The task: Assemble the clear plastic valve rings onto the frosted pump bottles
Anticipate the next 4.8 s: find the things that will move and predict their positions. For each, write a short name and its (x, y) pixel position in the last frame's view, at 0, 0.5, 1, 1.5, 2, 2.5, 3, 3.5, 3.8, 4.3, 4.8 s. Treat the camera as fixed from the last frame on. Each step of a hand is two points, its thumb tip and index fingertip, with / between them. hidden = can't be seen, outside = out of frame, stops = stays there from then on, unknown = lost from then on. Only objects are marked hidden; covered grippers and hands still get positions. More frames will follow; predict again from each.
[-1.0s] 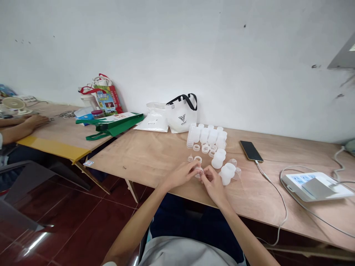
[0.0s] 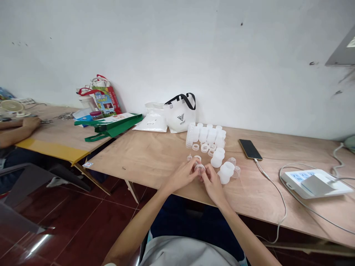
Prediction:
white plastic screw ring: (200, 168) (199, 169) (197, 169) (198, 169) (199, 169) (200, 170) (201, 167) (199, 167) (200, 164) (202, 165) (199, 157)
clear silicone nipple valve: (200, 171) (198, 169) (196, 170) (197, 170) (197, 172) (199, 173) (200, 170) (199, 168) (200, 167) (201, 167) (196, 155)
left hand: (201, 169)/(202, 168) (198, 169)/(200, 168) (195, 169)/(198, 168) (198, 170)/(198, 170) (198, 167)/(202, 169) (200, 168)/(202, 169) (200, 166)/(203, 166) (200, 168)/(201, 166) (198, 166)/(200, 163) (199, 163)/(207, 162) (197, 159)/(199, 148)
right hand: (201, 168)/(203, 175) (199, 171)/(203, 177) (197, 175)/(200, 178) (199, 171)/(199, 177) (199, 170)/(201, 178) (200, 169)/(202, 178) (201, 167)/(202, 176) (199, 168)/(198, 176) (199, 168)/(197, 174) (202, 171)/(199, 175) (208, 174)/(208, 176)

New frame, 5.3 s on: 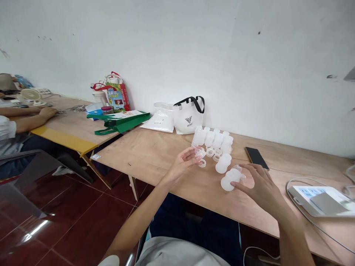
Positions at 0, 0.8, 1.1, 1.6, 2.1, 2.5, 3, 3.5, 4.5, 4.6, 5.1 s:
white plastic screw ring: (201, 153) (207, 162) (206, 162) (207, 163) (206, 164) (207, 164) (208, 165) (207, 165) (207, 169) (227, 160) (244, 167)
clear silicone nipple valve: (197, 151) (204, 159) (203, 158) (203, 161) (203, 162) (203, 162) (204, 162) (203, 163) (202, 166) (223, 156) (241, 161)
frosted plastic bottle: (231, 180) (221, 174) (219, 174) (219, 176) (218, 176) (220, 176) (221, 175) (221, 176) (218, 179) (237, 173) (250, 174)
left hand: (202, 158)/(202, 151) (213, 168)/(205, 161) (212, 170)/(209, 160) (213, 171)/(207, 161) (211, 171)/(208, 161) (209, 170)/(207, 156) (209, 175)/(209, 154) (210, 173)/(208, 154) (213, 176)/(210, 159) (211, 169)/(207, 154) (212, 171)/(212, 166)
right hand: (233, 179)/(239, 168) (215, 176)/(217, 164) (211, 176)/(215, 164) (212, 176)/(215, 166) (214, 176)/(214, 167) (213, 177)/(216, 166) (213, 177)/(216, 165) (212, 178)/(216, 167) (212, 181)/(214, 169) (229, 176)/(234, 166) (242, 176)/(251, 171)

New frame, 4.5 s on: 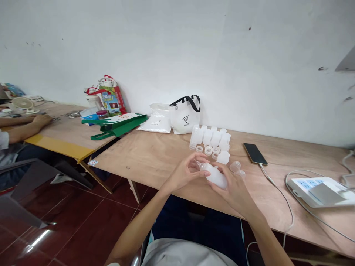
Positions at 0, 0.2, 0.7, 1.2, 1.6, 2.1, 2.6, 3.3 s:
white plastic screw ring: (205, 168) (225, 158) (243, 163) (237, 166) (231, 169) (221, 171) (212, 170) (210, 168)
clear silicone nipple valve: (201, 166) (221, 154) (240, 158) (233, 162) (228, 165) (215, 166) (207, 166) (206, 165)
frosted plastic bottle: (217, 177) (236, 170) (249, 170) (244, 173) (239, 177) (233, 178) (224, 179) (220, 178)
clear dome cap: (241, 175) (241, 175) (241, 175) (230, 185) (209, 176) (189, 155) (206, 166) (205, 165)
left hand: (211, 175)/(208, 158) (209, 168)/(205, 153) (210, 170)/(210, 164) (226, 197)/(236, 179) (218, 180)/(215, 169) (191, 149)/(188, 151) (213, 169)/(210, 163) (215, 172)/(212, 156)
right hand: (211, 180)/(212, 167) (228, 174)/(233, 163) (241, 172)/(250, 167) unknown

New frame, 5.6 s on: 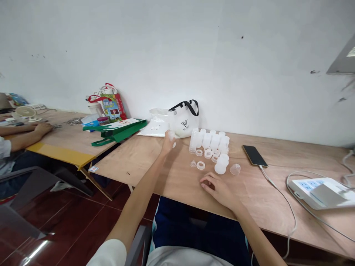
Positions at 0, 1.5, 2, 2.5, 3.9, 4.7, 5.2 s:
white plastic screw ring: (171, 136) (181, 136) stops
frosted plastic bottle: (172, 142) (181, 142) stops
clear dome cap: (171, 133) (181, 133) stops
white plastic screw ring: (201, 166) (201, 166) (201, 166) (201, 166) (201, 166) (200, 169) (202, 182)
clear silicone nipple valve: (193, 164) (193, 164) (193, 164) (193, 164) (194, 164) (196, 169) (195, 175)
left hand: (177, 137)/(171, 130) (190, 148)/(188, 144) (203, 174)/(193, 186) (202, 175)/(193, 185) (199, 169)/(199, 170) (201, 171)/(199, 174) (198, 185)/(200, 177)
right hand: (203, 184)/(200, 185) (205, 183)/(202, 185) (208, 181)/(206, 182) (207, 181)/(206, 183) (208, 179)/(206, 170) (207, 181)/(203, 173) (213, 182)/(207, 179)

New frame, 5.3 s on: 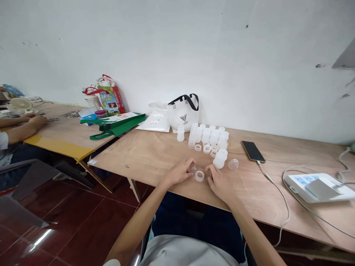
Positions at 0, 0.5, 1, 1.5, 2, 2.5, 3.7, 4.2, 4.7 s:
white plastic screw ring: (200, 176) (199, 172) (205, 166) (204, 166) (202, 168) (205, 167) stops
clear silicone nipple valve: (192, 169) (188, 161) (199, 167) (202, 167) (202, 168) (204, 169) (203, 168) (203, 169) (206, 168)
left hand: (194, 174)/(196, 168) (192, 159)/(194, 158) (203, 163)/(203, 162) (206, 166)/(203, 163) (204, 168)/(199, 162) (205, 166)/(205, 168) (202, 163)/(201, 164) (204, 165)/(205, 168) (204, 165)/(205, 161)
right hand: (212, 178)/(206, 174) (201, 176)/(199, 175) (210, 165)/(206, 165) (208, 165)/(206, 165) (207, 166)/(204, 166) (205, 167)/(202, 164) (204, 168)/(204, 166) (202, 171)/(206, 171) (204, 169)/(208, 170)

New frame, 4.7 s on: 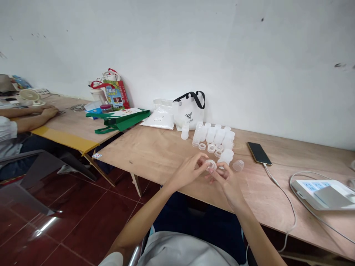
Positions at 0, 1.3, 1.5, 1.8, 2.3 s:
left hand: (210, 164)/(210, 160) (214, 171)/(215, 173) (213, 171)/(214, 173) (213, 168)/(215, 169) (211, 167)/(214, 170)
right hand: (209, 169)/(212, 169) (212, 170)/(216, 181) (211, 171)/(216, 182) (212, 169)/(214, 179) (210, 169)/(217, 182)

